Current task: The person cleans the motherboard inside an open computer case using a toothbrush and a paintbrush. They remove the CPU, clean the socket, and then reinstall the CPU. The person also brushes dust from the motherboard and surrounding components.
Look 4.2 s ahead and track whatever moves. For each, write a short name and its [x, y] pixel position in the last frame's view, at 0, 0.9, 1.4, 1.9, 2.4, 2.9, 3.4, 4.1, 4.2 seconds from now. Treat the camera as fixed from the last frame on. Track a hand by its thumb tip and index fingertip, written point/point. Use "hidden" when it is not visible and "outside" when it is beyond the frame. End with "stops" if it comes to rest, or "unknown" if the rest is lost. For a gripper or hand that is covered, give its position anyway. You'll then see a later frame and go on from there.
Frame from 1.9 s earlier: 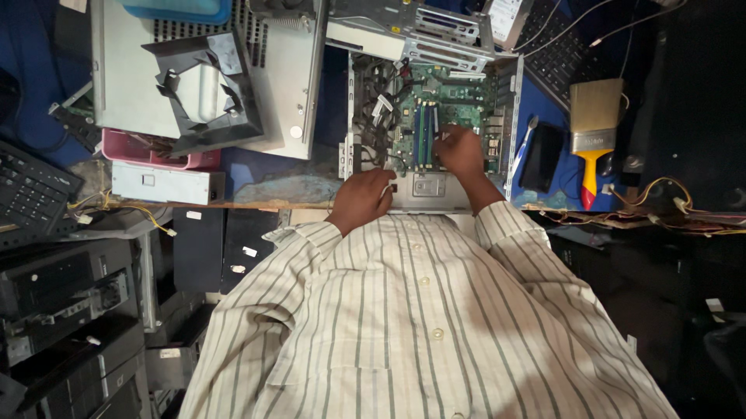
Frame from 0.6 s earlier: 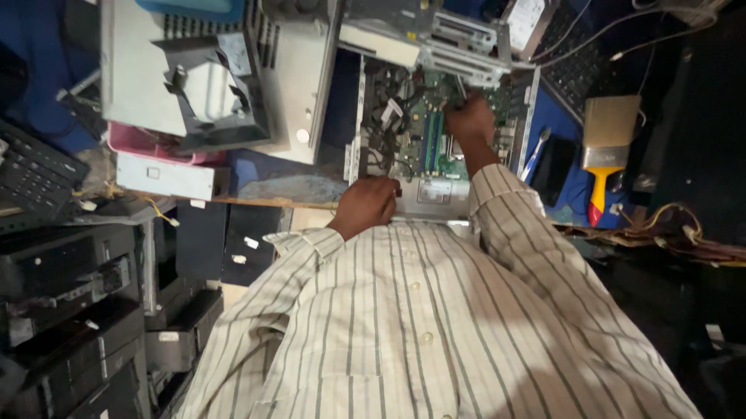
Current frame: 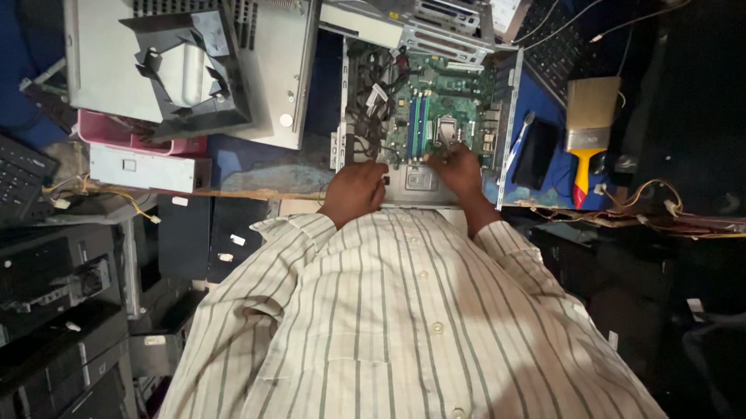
RAM memory stick: [444, 148] [436, 148] [448, 129] [437, 120] [435, 122] stops
right hand: [427, 161]/[447, 162] [419, 165]/[437, 163] [446, 135]/[451, 142] [433, 130]/[441, 125] [431, 131]/[439, 126] [431, 130]/[436, 127] stops

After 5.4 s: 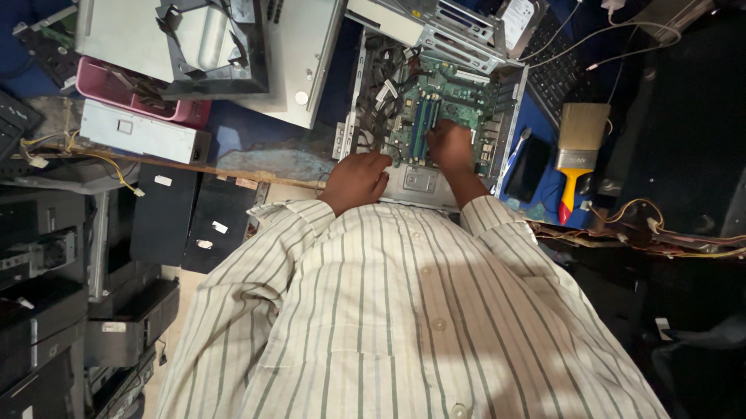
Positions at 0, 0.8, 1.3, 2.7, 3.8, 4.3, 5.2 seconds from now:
RAM memory stick: [432, 127] [439, 132] [439, 133] [461, 141] [474, 168] [470, 185] [454, 139]
left hand: [384, 177]/[387, 166] [384, 179]/[388, 164] [384, 178]/[389, 163] [394, 179]/[393, 168] [393, 171]/[400, 156] [453, 193]/[454, 172] [394, 165]/[400, 150]
right hand: [427, 134]/[434, 132] [428, 144]/[434, 115] [430, 146]/[436, 112] [470, 148]/[473, 133] [484, 174]/[482, 165] [492, 190]/[485, 182] [456, 139]/[457, 144]

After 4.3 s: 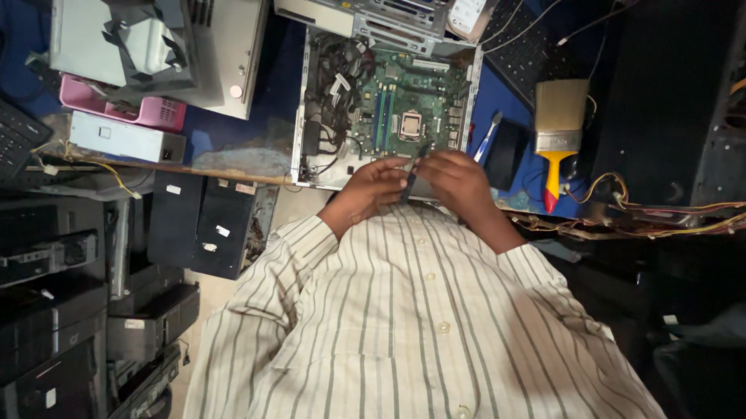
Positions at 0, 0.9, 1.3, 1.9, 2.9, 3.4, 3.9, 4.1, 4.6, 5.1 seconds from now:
RAM memory stick: [414, 175] [412, 130] [408, 120] [405, 121] [400, 119] [443, 121] [451, 112] [440, 109] [414, 119] [412, 128]
left hand: [402, 183]/[406, 163] [342, 159]/[346, 143] [338, 168]/[342, 155] [341, 170]/[344, 157] [312, 191]/[308, 179] [301, 274]/[291, 268] [321, 261]/[310, 255] [320, 258]/[310, 251] [299, 283]/[289, 278] [296, 254]/[288, 247]
right hand: [430, 177]/[419, 170] [413, 130]/[416, 135] [407, 118]/[413, 119] [404, 122]/[409, 119] [403, 119]/[407, 114] [436, 119]/[448, 124] [450, 100]/[450, 107] [439, 112]/[445, 117] [414, 134]/[416, 109] [409, 148]/[414, 107]

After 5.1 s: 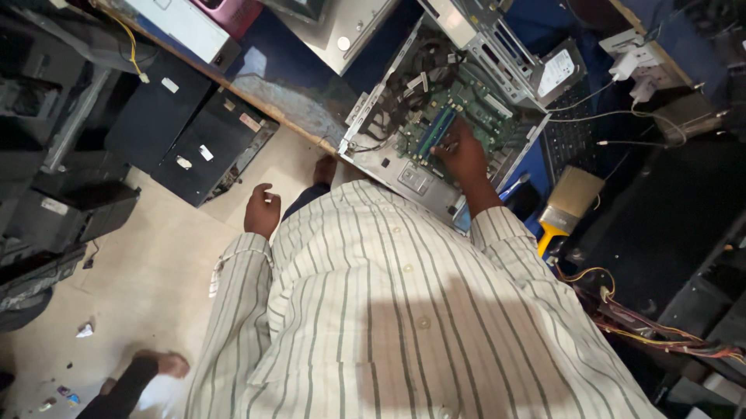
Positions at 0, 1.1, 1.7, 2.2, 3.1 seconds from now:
RAM memory stick: [444, 136] [447, 128] [451, 122] [458, 127] [449, 137]
left hand: [276, 196]/[269, 186] [279, 177]/[272, 167] [270, 144]/[263, 132] stops
right hand: [432, 152]/[454, 119] [433, 147]/[453, 115] [439, 128]/[463, 109] [463, 124]/[470, 119] [451, 138]/[457, 134]

